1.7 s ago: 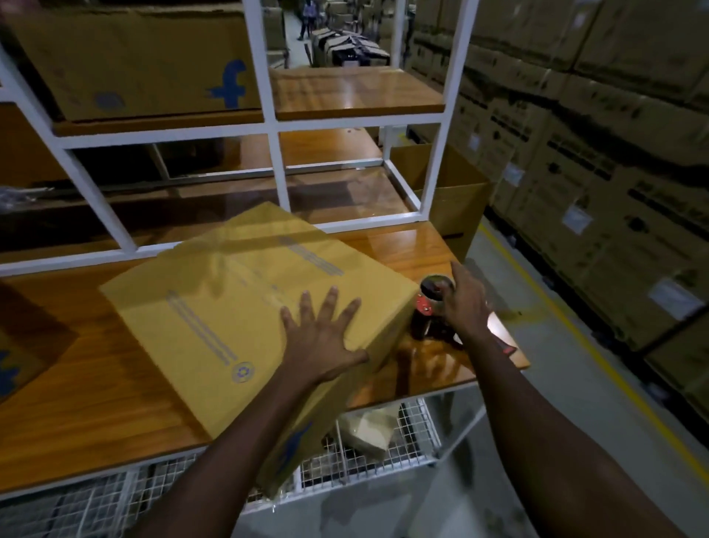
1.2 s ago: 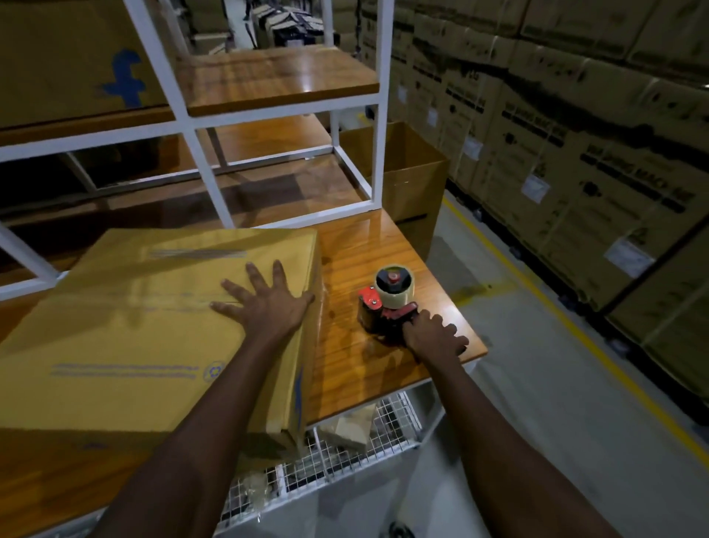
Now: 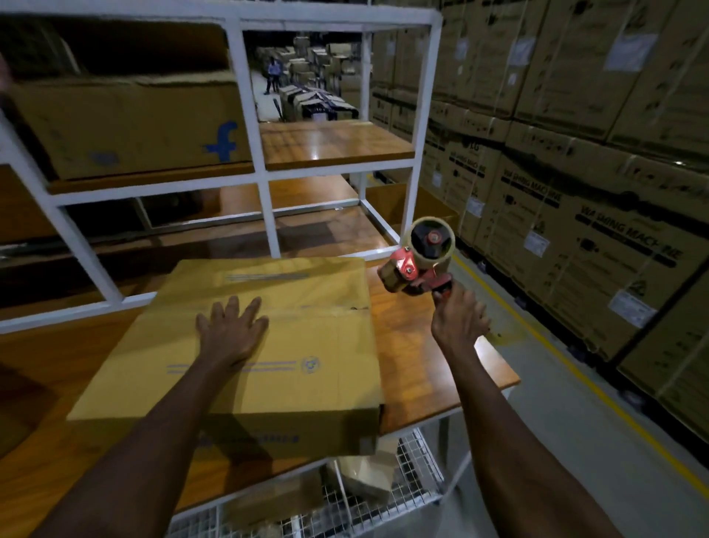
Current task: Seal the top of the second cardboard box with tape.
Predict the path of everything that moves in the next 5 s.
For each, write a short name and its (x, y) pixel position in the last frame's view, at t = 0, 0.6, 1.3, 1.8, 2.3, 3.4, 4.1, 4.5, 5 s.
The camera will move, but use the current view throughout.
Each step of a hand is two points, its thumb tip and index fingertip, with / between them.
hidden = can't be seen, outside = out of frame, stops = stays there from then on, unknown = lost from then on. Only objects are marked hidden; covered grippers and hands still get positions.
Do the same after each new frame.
closed yellow-brown cardboard box: (253, 349) (320, 348) (365, 348) (365, 344) (376, 343) stops
red tape dispenser with clear tape: (421, 261) (294, 246) (296, 284) (298, 297) (309, 253) (272, 275) (270, 272) (267, 286) (269, 317)
left hand: (263, 318)/(255, 297) (236, 338)/(215, 319) (286, 366)/(272, 336) (276, 367)/(264, 334) (201, 314)/(203, 286) (225, 336)/(217, 337) (228, 345)/(227, 334) (224, 352)/(212, 342) (206, 376)/(187, 367)
right hand: (442, 301)/(454, 289) (329, 281)/(341, 274) (334, 305)/(342, 299) (339, 313)/(346, 303) (340, 283)/(344, 274) (303, 301)/(310, 286) (303, 296)/(302, 282) (308, 301)/(304, 285) (311, 324)/(303, 308)

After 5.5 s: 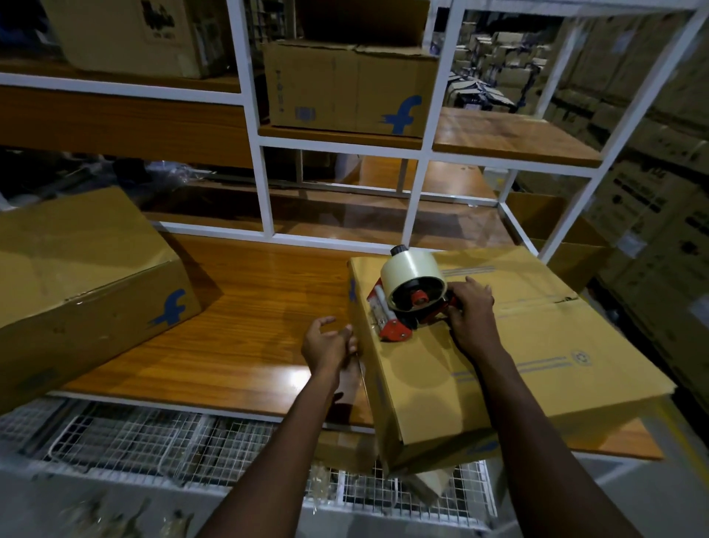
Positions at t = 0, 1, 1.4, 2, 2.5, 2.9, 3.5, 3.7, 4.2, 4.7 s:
closed yellow-brown cardboard box: (493, 349) (493, 349) (493, 349) (493, 348) (492, 345) (486, 344) (448, 348) (442, 348) (437, 346) (429, 341)
red tape dispenser with clear tape: (409, 295) (417, 298) (416, 296) (408, 294) (446, 288) (457, 288) (437, 286) (445, 286) (475, 289) (501, 291)
left hand: (349, 331)/(336, 321) (382, 340)/(364, 319) (393, 340)/(362, 312) (379, 343)/(365, 306) (386, 331)/(375, 299) (420, 338)/(396, 303) (407, 326)/(390, 293) (405, 328)/(391, 293) (428, 331)/(416, 296) (412, 322)/(405, 288)
right hand: (454, 312)/(441, 294) (453, 310)/(445, 284) (450, 302)/(441, 288) (441, 299)/(438, 294) (487, 299)/(475, 281) (500, 297)/(488, 279) (478, 303)/(476, 285) (490, 302)/(484, 285) (525, 301)/(515, 284) (548, 309)/(535, 293)

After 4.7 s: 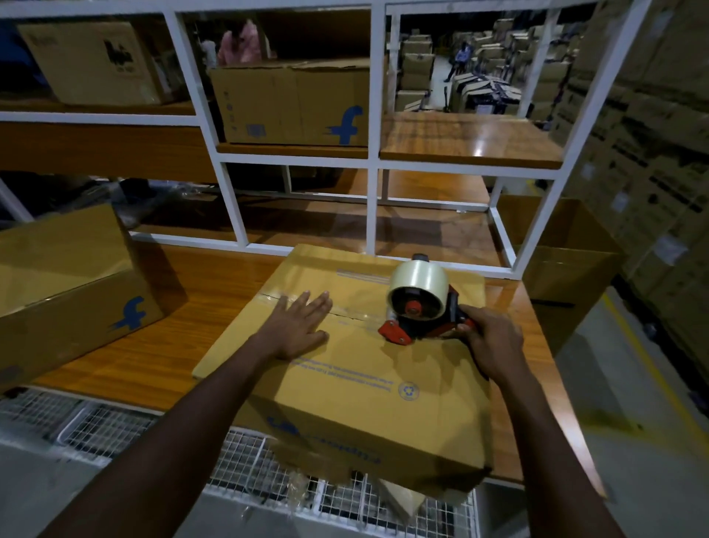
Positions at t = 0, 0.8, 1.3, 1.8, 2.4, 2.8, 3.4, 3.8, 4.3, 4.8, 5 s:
closed yellow-brown cardboard box: (360, 353) (347, 344) (349, 344) (347, 343) (354, 332) (355, 331) stops
red tape dispenser with clear tape: (420, 303) (454, 313) (495, 325) (497, 326) (518, 351) (539, 384) (502, 373) (501, 370) (519, 384) (501, 377) (499, 372)
left hand: (328, 333)/(330, 299) (375, 336)/(378, 304) (400, 348)/(398, 310) (479, 400)/(442, 326) (454, 383)/(435, 322) (455, 384)/(435, 322) (454, 386)/(449, 329) (459, 384)/(452, 328) (453, 381)/(463, 334) (454, 382)/(463, 335) (459, 383)/(465, 336)
right hand: (463, 324)/(457, 306) (495, 340)/(490, 320) (536, 358)/(532, 337) (534, 359)/(530, 337) (554, 393)/(552, 372) (574, 429)/(569, 410) (531, 406)/(536, 392) (528, 415)/(530, 397) (546, 425)/(541, 410) (531, 422)/(531, 399) (535, 413)/(537, 395)

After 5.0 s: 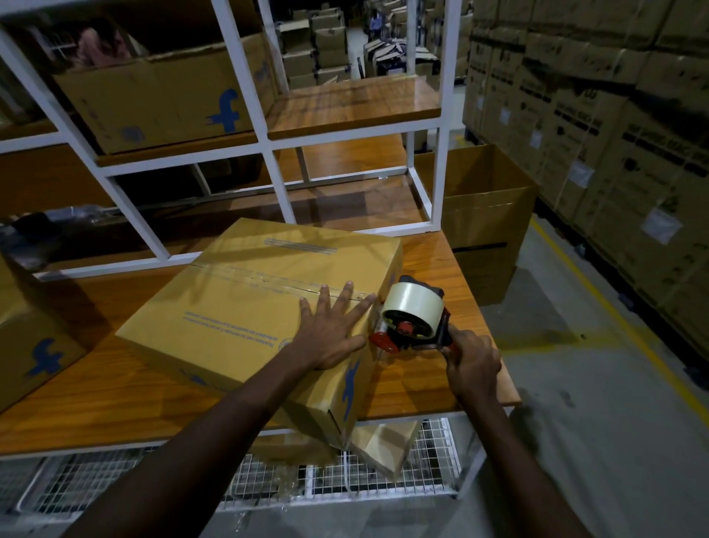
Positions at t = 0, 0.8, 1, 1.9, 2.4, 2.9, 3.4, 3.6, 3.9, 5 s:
closed yellow-brown cardboard box: (274, 313) (274, 313) (274, 313) (253, 311) (270, 344) (248, 353) (255, 325) (285, 320) (295, 317) (314, 310)
red tape dispenser with clear tape: (411, 317) (452, 291) (450, 278) (274, 238) (304, 250) (299, 265) (299, 256) (288, 246) (302, 245) (286, 249)
left hand: (367, 336)/(370, 292) (375, 343)/(363, 308) (384, 331)/(383, 302) (224, 298)/(225, 270) (163, 365)/(201, 328) (123, 383)/(174, 344) (225, 387)/(238, 333) (268, 384)/(276, 331) (256, 368)/(265, 327) (240, 315)/(248, 320)
right hand: (446, 345)/(448, 329) (474, 322)/(480, 317) (483, 306)/(492, 301) (299, 272)/(307, 252) (322, 292)/(334, 270) (316, 305)/(331, 282) (318, 300)/(330, 279) (299, 277)/(327, 264) (318, 275)/(347, 269) (302, 282)/(318, 272)

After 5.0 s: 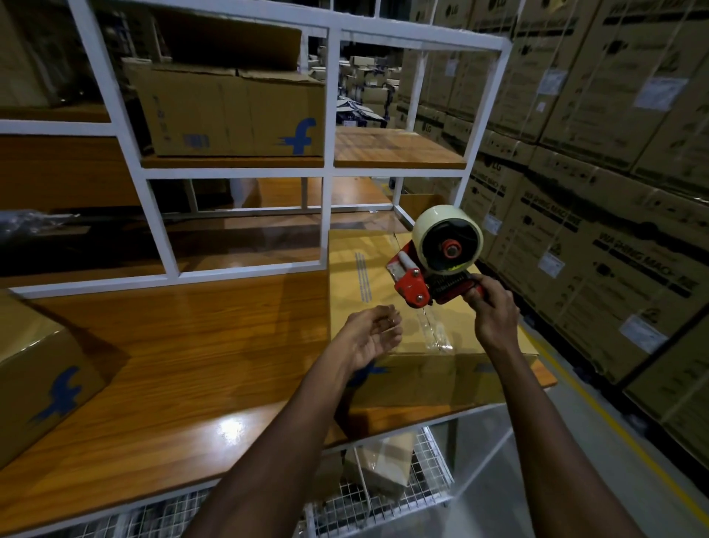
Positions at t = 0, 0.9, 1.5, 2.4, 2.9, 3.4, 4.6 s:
red tape dispenser with clear tape: (439, 258) (424, 290) (420, 299) (406, 318) (406, 321) (403, 322) (455, 318)
left hand: (398, 315)/(401, 320) (373, 328)/(372, 339) (306, 337)/(304, 346) (324, 356)/(320, 361) (328, 386)/(318, 348) (357, 372)/(353, 336) (379, 374)/(386, 342)
right hand: (471, 283)/(464, 278) (458, 317)/(453, 304) (454, 323)/(451, 309) (445, 330)/(440, 317) (445, 332)/(439, 319) (442, 331)/(438, 320) (502, 329)/(491, 315)

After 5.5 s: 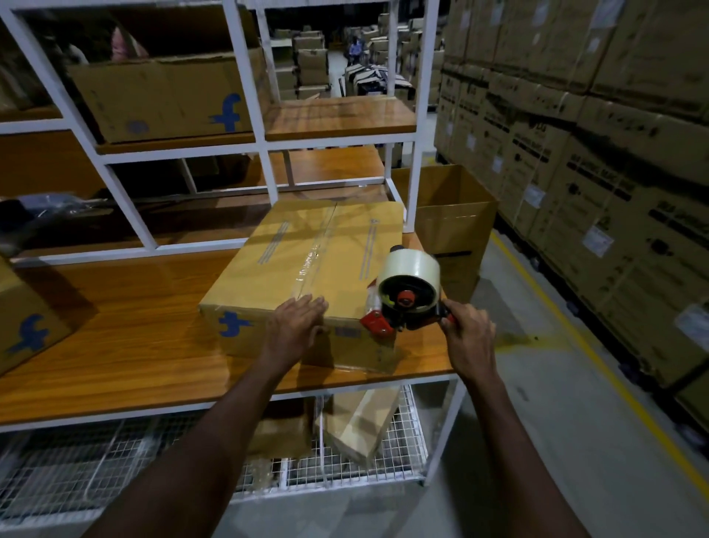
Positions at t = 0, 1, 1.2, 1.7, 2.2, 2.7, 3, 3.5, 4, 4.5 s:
closed yellow-brown cardboard box: (310, 280) (318, 279) (319, 278) (319, 278) (319, 278) (302, 278) (299, 281) (303, 278) (320, 270) (334, 267)
red tape dispenser with clear tape: (405, 293) (440, 320) (457, 320) (434, 335) (427, 332) (418, 281) (341, 246) (307, 232) (326, 218) (328, 209)
left hand: (313, 340)/(322, 307) (370, 341)/(383, 307) (373, 337)/(385, 308) (361, 336)/(374, 305) (353, 337)/(366, 308) (316, 324)/(317, 300) (192, 326)/(184, 302) (250, 340)/(207, 314) (244, 325)/(235, 313) (245, 304)/(253, 313)
right hand: (445, 318)/(444, 304) (475, 348)/(473, 336) (490, 355)/(487, 345) (467, 363)/(467, 347) (461, 371)/(462, 356) (444, 319)/(452, 312) (365, 276)/(373, 262) (328, 262)/(340, 248) (352, 246)/(361, 231) (355, 239)/(364, 224)

